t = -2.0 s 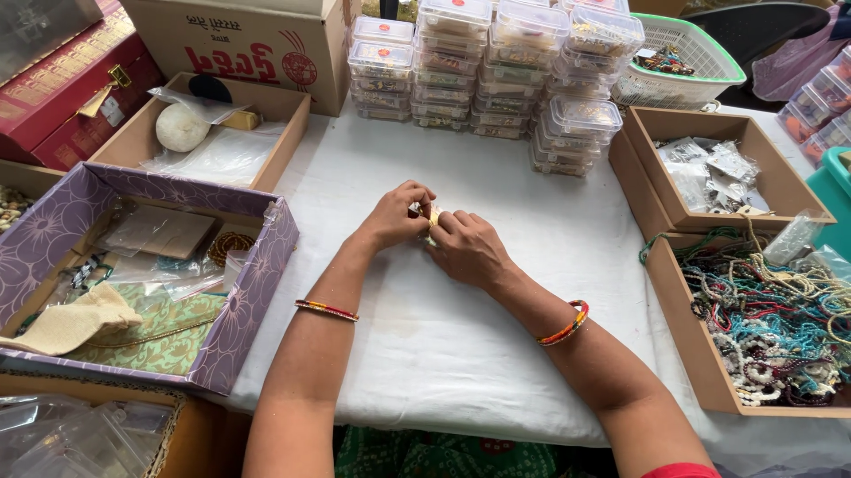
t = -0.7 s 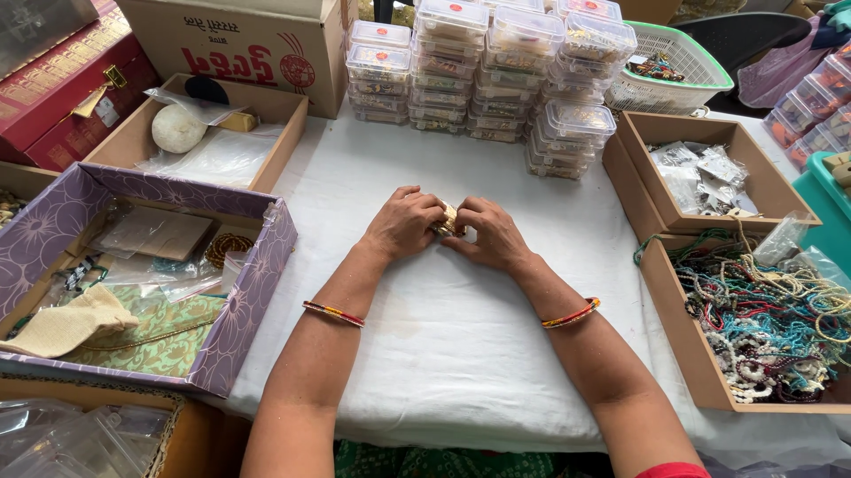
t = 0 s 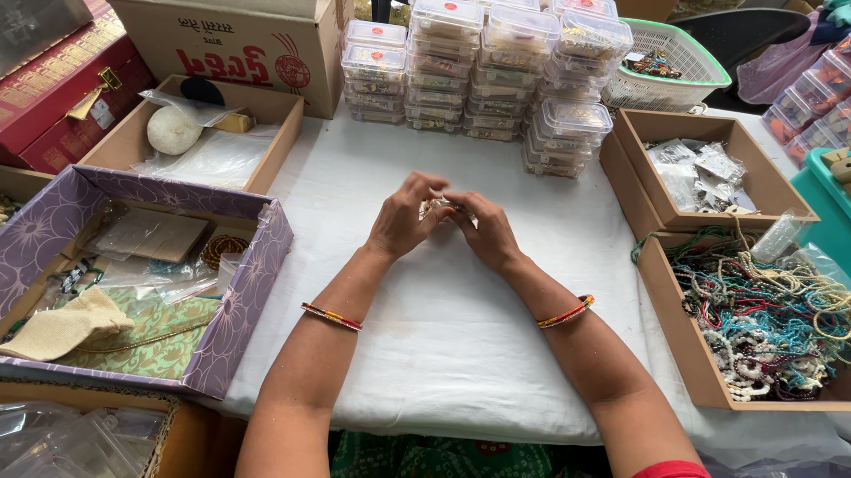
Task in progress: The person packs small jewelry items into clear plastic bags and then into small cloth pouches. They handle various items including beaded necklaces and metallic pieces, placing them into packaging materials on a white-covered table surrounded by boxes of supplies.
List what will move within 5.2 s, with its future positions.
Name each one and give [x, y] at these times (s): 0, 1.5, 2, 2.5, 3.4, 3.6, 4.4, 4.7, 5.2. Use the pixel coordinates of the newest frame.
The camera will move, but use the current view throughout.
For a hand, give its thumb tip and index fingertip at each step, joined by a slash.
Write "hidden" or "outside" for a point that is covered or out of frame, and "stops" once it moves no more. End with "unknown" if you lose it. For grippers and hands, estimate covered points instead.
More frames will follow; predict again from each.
small clear packet of gold jewelry: [436, 207] [445, 208] [444, 209] [443, 212] [507, 163] [495, 162] [459, 196] [454, 201] [461, 204]
clear hinged plastic box with red sticker: hidden hidden hidden hidden [454, 173] [461, 187] [470, 199] stops
right hand: [450, 214]/[443, 192] [455, 196]/[447, 188] [456, 198]/[448, 190] [453, 202]/[445, 193] [518, 162]/[524, 152] [510, 165]/[514, 150] [467, 193]/[467, 188] [464, 196]/[468, 191] [466, 202]/[475, 202]

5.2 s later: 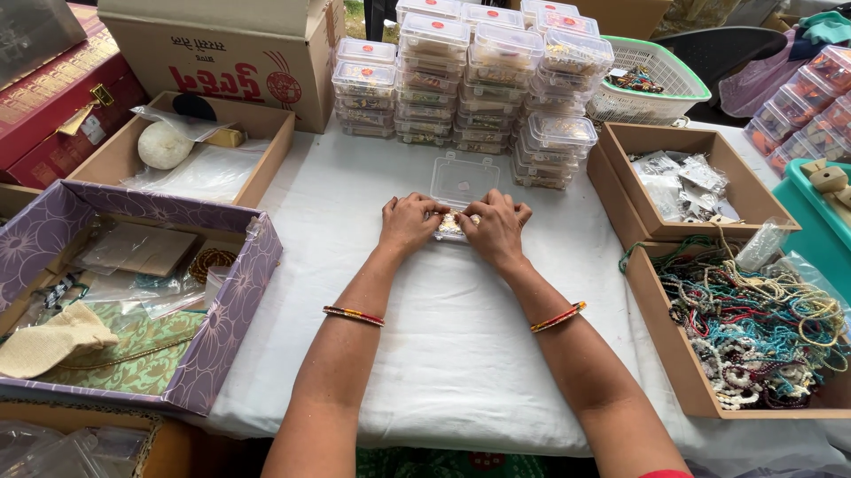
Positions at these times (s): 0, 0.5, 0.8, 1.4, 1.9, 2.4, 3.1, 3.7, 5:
clear hinged plastic box with red sticker: [457, 216] [454, 217] [457, 216] [465, 211] [462, 219] [451, 223] [445, 208] [559, 129] [557, 123]
left hand: [440, 216]/[445, 212] [436, 209]/[431, 204] [447, 212]/[443, 210] [470, 235]/[437, 227] [471, 232]/[441, 226] [452, 257]/[453, 200] [436, 222]/[435, 197] [441, 218]/[446, 178] [432, 230]/[439, 218]
right hand: [457, 220]/[465, 219] [458, 218]/[465, 219] [459, 217]/[467, 220] [461, 210]/[510, 164] [476, 196]/[474, 197] [463, 212]/[462, 214] [456, 224]/[454, 198] [570, 139]/[571, 124] [757, 298]/[770, 256]

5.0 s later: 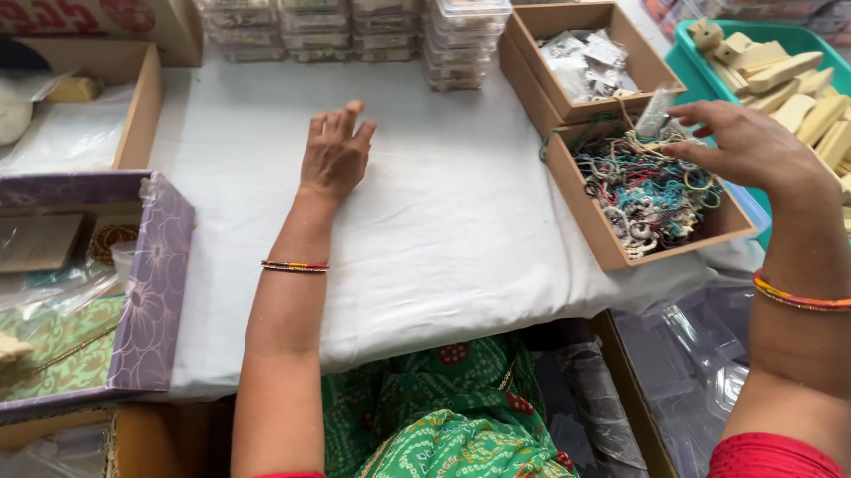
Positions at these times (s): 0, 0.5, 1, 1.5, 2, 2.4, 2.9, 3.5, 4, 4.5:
cream beaded necklace: hidden hidden hidden [661, 121] [508, 83] [443, 145] [442, 135] [406, 141] [384, 116] [398, 135]
left hand: [362, 144]/[367, 129] [368, 156]/[366, 150] [368, 156]/[367, 151] [367, 160]/[366, 150] [347, 137]/[345, 124] [376, 153]/[373, 129] [421, 166]/[421, 169] [395, 138]/[394, 136] [350, 126]/[343, 129] [397, 129]/[391, 123]
right hand: [666, 152]/[675, 111] [640, 176]/[633, 171] [615, 204]/[628, 198] [713, 49]/[707, 57] outside [474, 188]/[467, 160] [565, 189]/[557, 186] [415, 164]/[403, 123] [421, 99]/[419, 97] [404, 127]/[401, 121]

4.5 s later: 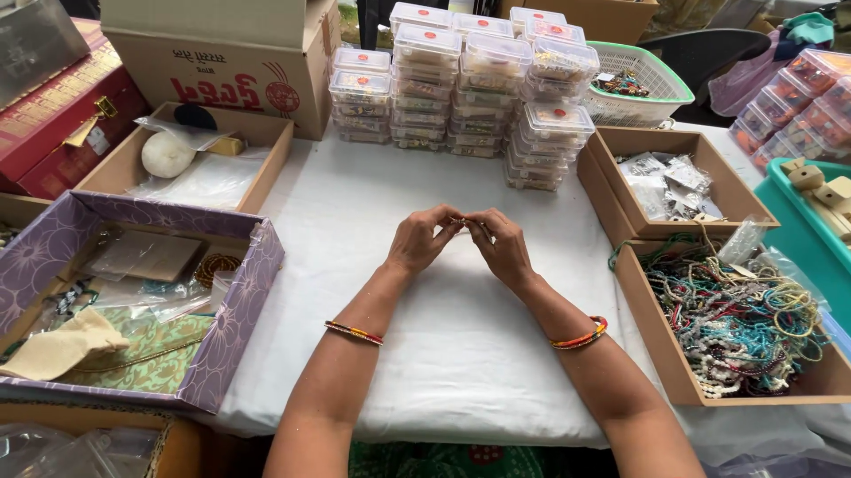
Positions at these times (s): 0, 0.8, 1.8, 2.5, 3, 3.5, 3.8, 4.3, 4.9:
left hand: [461, 224]/[457, 218] [461, 225]/[458, 228] [462, 228]/[456, 229] [458, 222]/[454, 239] [464, 225]/[458, 224] [465, 228]/[457, 230] [466, 225]/[459, 225] [464, 225]/[459, 226] [473, 226]/[466, 223]

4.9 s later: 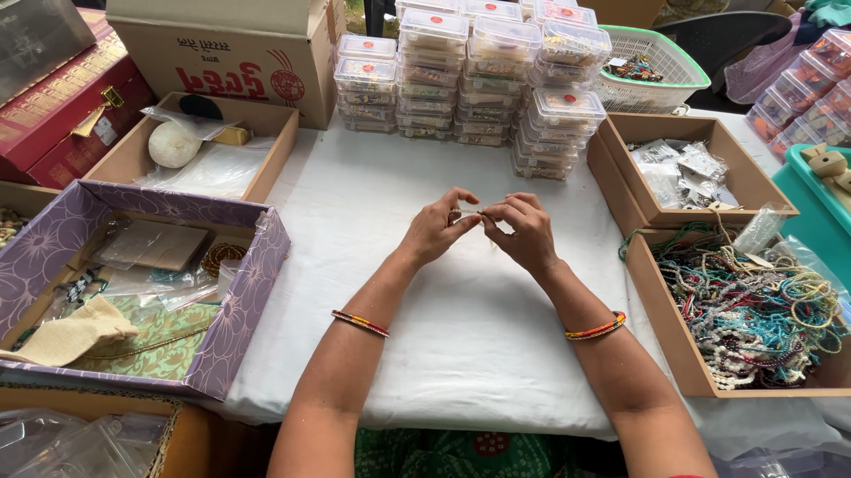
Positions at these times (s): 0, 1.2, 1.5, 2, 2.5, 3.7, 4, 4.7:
cream beaded necklace: [476, 218] [454, 198] [454, 200] [459, 216] [460, 214] [464, 205] stops
left hand: [480, 215]/[472, 212] [310, 173]/[325, 180] [326, 172]/[324, 188] [451, 217]/[441, 182] [372, 204]/[348, 183] [373, 201]/[352, 182] [358, 204]/[349, 201] [378, 199]/[360, 178]
right hand: [481, 217]/[485, 215] [587, 194]/[591, 193] [586, 197]/[591, 198] [468, 238]/[474, 198] [550, 215]/[552, 198] [567, 210]/[562, 205] [594, 213]/[591, 206] [563, 201]/[579, 184]

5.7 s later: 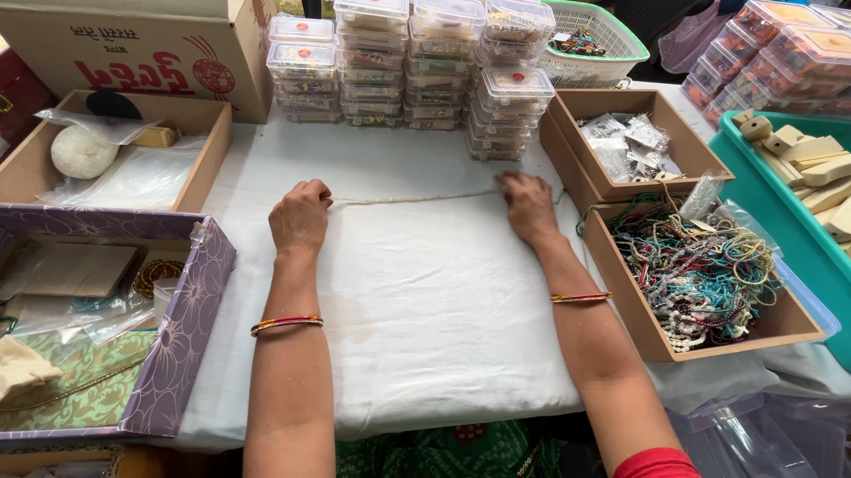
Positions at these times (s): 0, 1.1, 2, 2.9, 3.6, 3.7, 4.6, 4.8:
cream beaded necklace: [415, 199] [467, 195] [392, 188] [446, 183] [468, 184] [474, 185] stops
left hand: [328, 198]/[324, 198] [367, 204]/[361, 204] [255, 191]/[260, 186] [335, 183]/[339, 186] [403, 177]/[401, 172] [405, 183]/[400, 179] [403, 171]/[406, 162] [403, 177]/[411, 172]
right hand: [512, 191]/[501, 179] [432, 194]/[421, 190] [472, 179]/[463, 180] [470, 177]/[460, 173] [411, 189]/[406, 175] [420, 178]/[415, 168] [400, 207]/[398, 200] [406, 186]/[407, 180]

